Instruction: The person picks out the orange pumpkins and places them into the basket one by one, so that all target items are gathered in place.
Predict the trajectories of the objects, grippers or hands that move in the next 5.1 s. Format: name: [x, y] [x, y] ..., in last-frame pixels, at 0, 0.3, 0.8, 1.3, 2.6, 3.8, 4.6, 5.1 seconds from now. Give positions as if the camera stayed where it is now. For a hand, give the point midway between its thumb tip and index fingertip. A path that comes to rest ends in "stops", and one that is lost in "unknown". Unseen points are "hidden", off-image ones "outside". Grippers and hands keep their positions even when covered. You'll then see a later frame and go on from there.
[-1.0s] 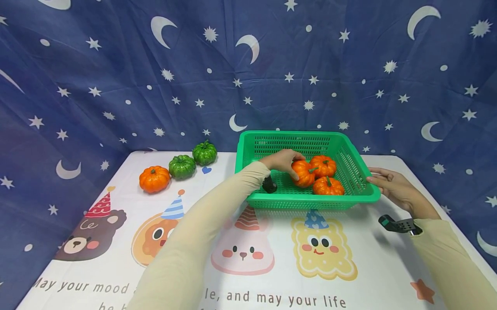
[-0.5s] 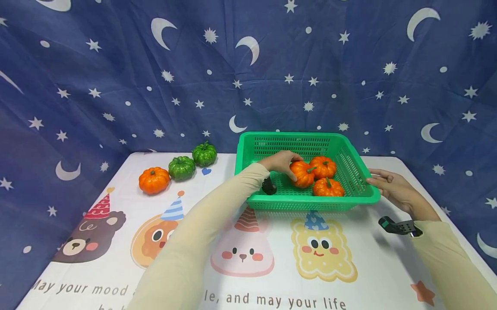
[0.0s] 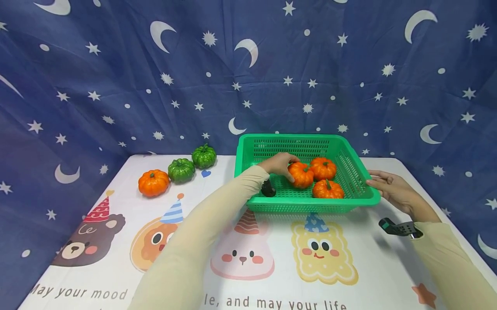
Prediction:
left hand: [297, 171] [295, 170] [293, 169] [292, 169] [293, 163] [291, 149] [286, 136] [276, 131]

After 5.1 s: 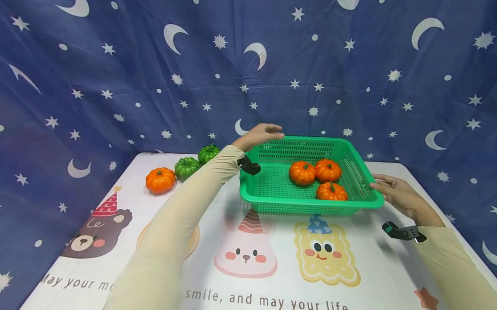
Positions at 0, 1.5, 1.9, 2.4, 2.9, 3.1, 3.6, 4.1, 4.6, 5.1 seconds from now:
left hand: [282, 133] [226, 134] [210, 137] [192, 141] [174, 149] [167, 153] [159, 162] [155, 170] [155, 173] [155, 175]

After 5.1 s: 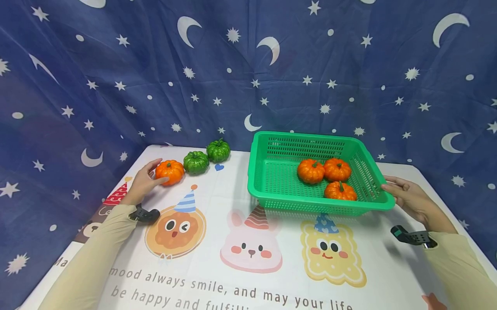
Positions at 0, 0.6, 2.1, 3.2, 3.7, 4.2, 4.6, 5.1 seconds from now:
small orange pumpkin: [169, 173] [169, 173] [169, 173] [167, 171] [165, 165] [165, 156] [170, 149] [188, 143]
left hand: [164, 168] [165, 170] [164, 171] [162, 169] [160, 164] [160, 155] [164, 148] [183, 142]

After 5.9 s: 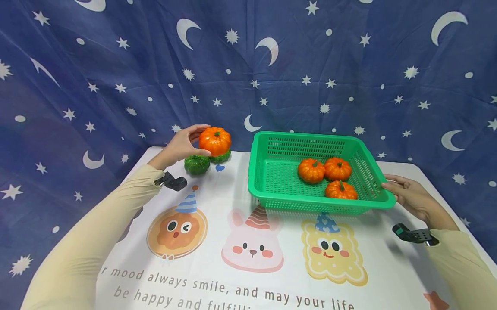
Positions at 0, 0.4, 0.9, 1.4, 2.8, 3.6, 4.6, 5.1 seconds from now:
small orange pumpkin: [215, 141] [228, 140] [244, 139] [264, 140] [302, 159] [302, 174] [299, 182] [299, 181]
left hand: [211, 140] [224, 138] [240, 137] [259, 138] [299, 155] [300, 171] [298, 178] [297, 177]

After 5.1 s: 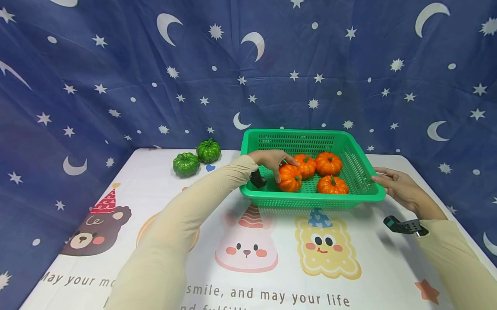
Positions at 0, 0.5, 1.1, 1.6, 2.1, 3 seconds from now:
left hand: [289, 174] [288, 172] [285, 173] [284, 173] [282, 172] [281, 167]

